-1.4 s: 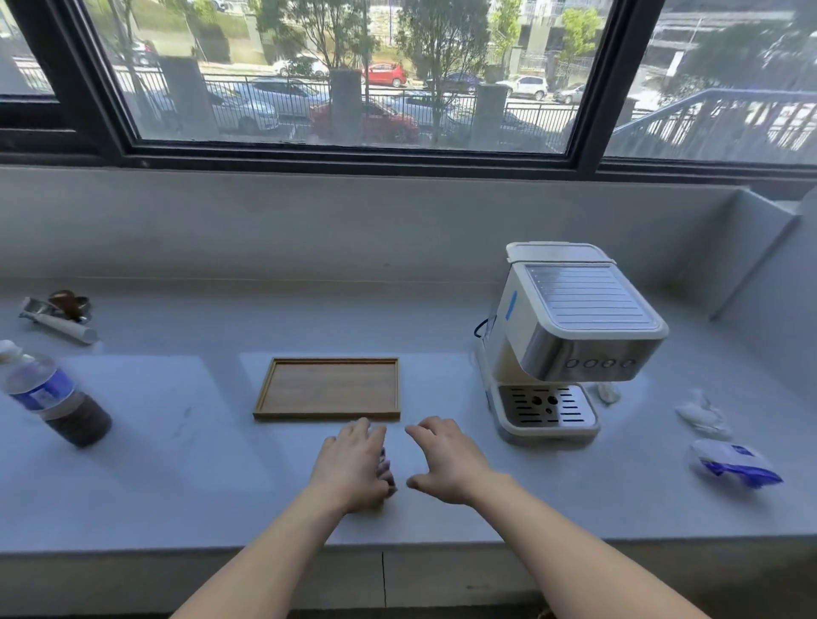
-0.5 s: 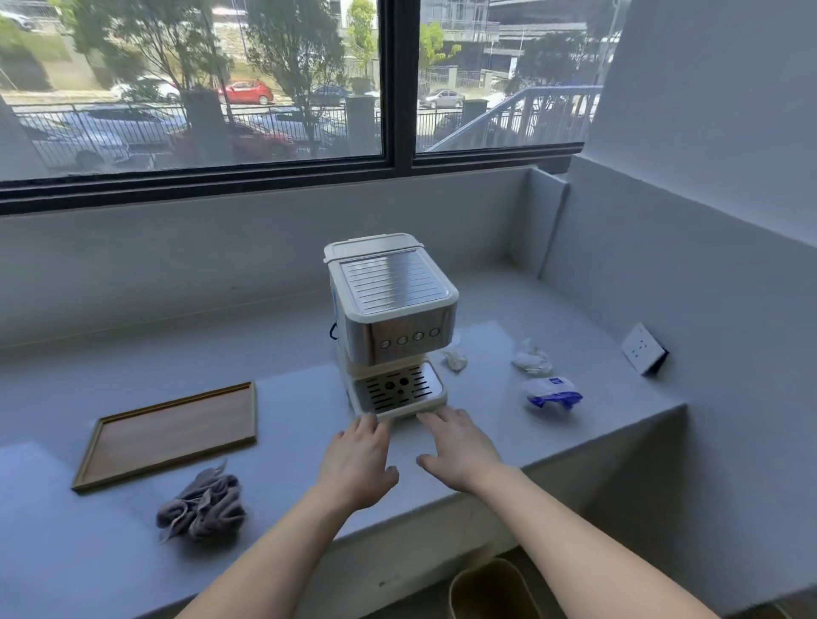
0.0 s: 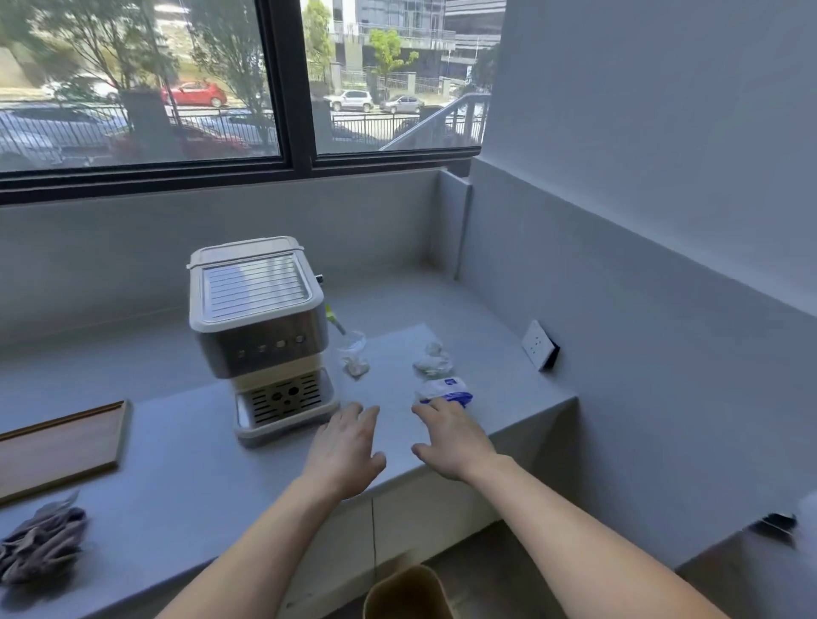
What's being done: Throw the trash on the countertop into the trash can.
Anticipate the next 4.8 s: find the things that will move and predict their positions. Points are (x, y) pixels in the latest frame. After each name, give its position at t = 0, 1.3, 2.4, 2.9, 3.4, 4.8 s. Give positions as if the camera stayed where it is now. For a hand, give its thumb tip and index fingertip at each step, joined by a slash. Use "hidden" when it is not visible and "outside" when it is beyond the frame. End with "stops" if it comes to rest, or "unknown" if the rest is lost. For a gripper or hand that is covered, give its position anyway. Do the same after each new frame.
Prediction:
large crumpled white tissue: (433, 361) (439, 366) (397, 513) outside outside outside
blue and white plastic wrapper: (446, 392) (454, 401) (442, 523) outside outside hidden
left hand: (382, 448)/(376, 407) (423, 369)/(423, 368) (395, 539)/(394, 528) outside outside (422, 599)/(405, 582)
right hand: (414, 443)/(416, 406) (461, 400)/(462, 389) (455, 521)/(440, 499) outside/(433, 612) outside/(420, 611) (450, 557)/(438, 530)

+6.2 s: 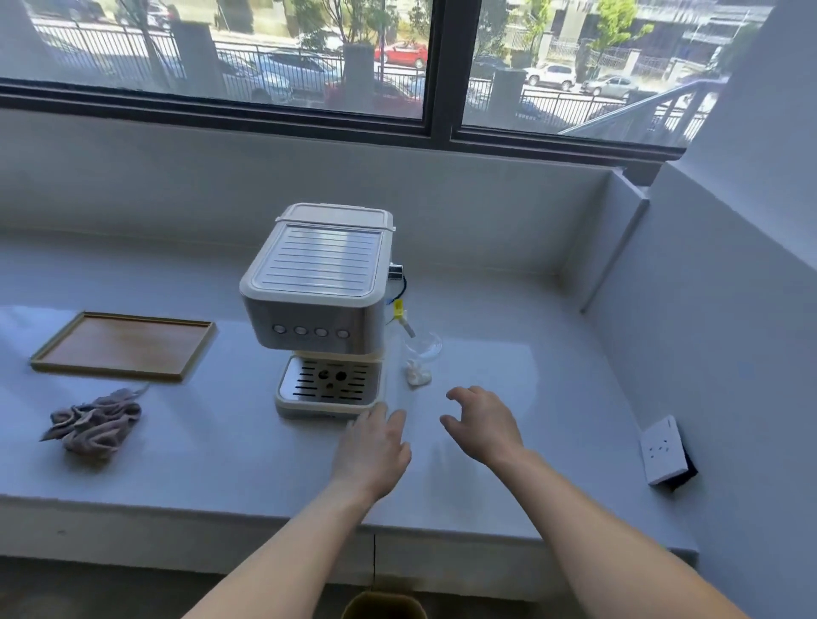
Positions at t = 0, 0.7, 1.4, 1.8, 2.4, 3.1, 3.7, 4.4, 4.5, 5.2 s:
small white paper wad: (417, 375) hidden hidden hidden (364, 530) outside outside hidden hidden hidden
clear plastic lid: (423, 346) (423, 346) (430, 346) (440, 371) (414, 505) outside outside hidden hidden hidden
left hand: (405, 438)/(399, 416) (433, 367)/(425, 353) (413, 379)/(412, 382) (416, 393)/(412, 387) (361, 527)/(362, 510) outside outside outside outside outside
right hand: (446, 412)/(451, 391) (437, 333)/(438, 324) (449, 337)/(453, 330) (460, 358)/(468, 359) (437, 484)/(443, 484) outside outside outside outside outside

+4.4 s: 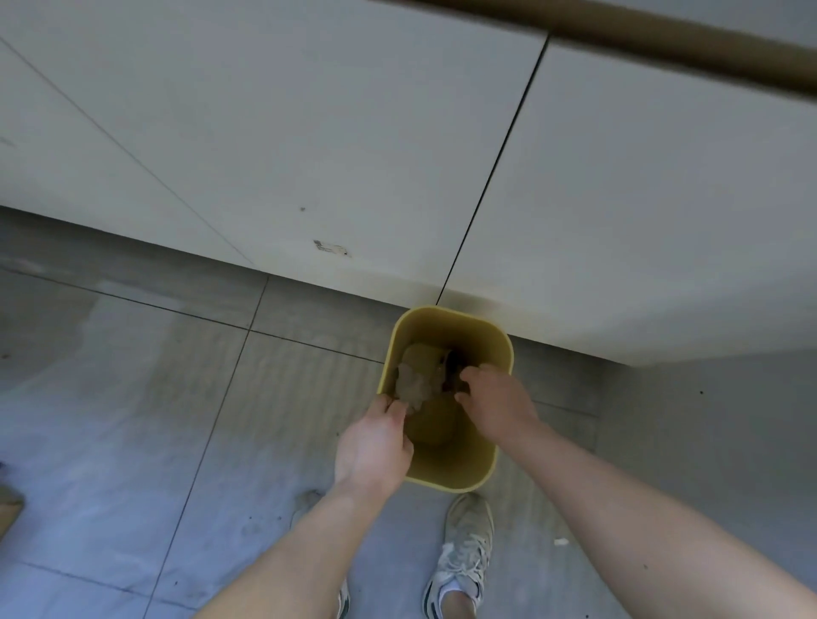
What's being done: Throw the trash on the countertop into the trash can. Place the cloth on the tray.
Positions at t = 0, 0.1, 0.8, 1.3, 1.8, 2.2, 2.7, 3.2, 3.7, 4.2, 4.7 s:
left hand: (401, 428)/(405, 397) (401, 428)/(402, 396) (375, 427)/(363, 363) (61, 491)/outside unknown
right hand: (459, 387)/(459, 385) (457, 386)/(457, 380) (446, 405)/(448, 369) unknown

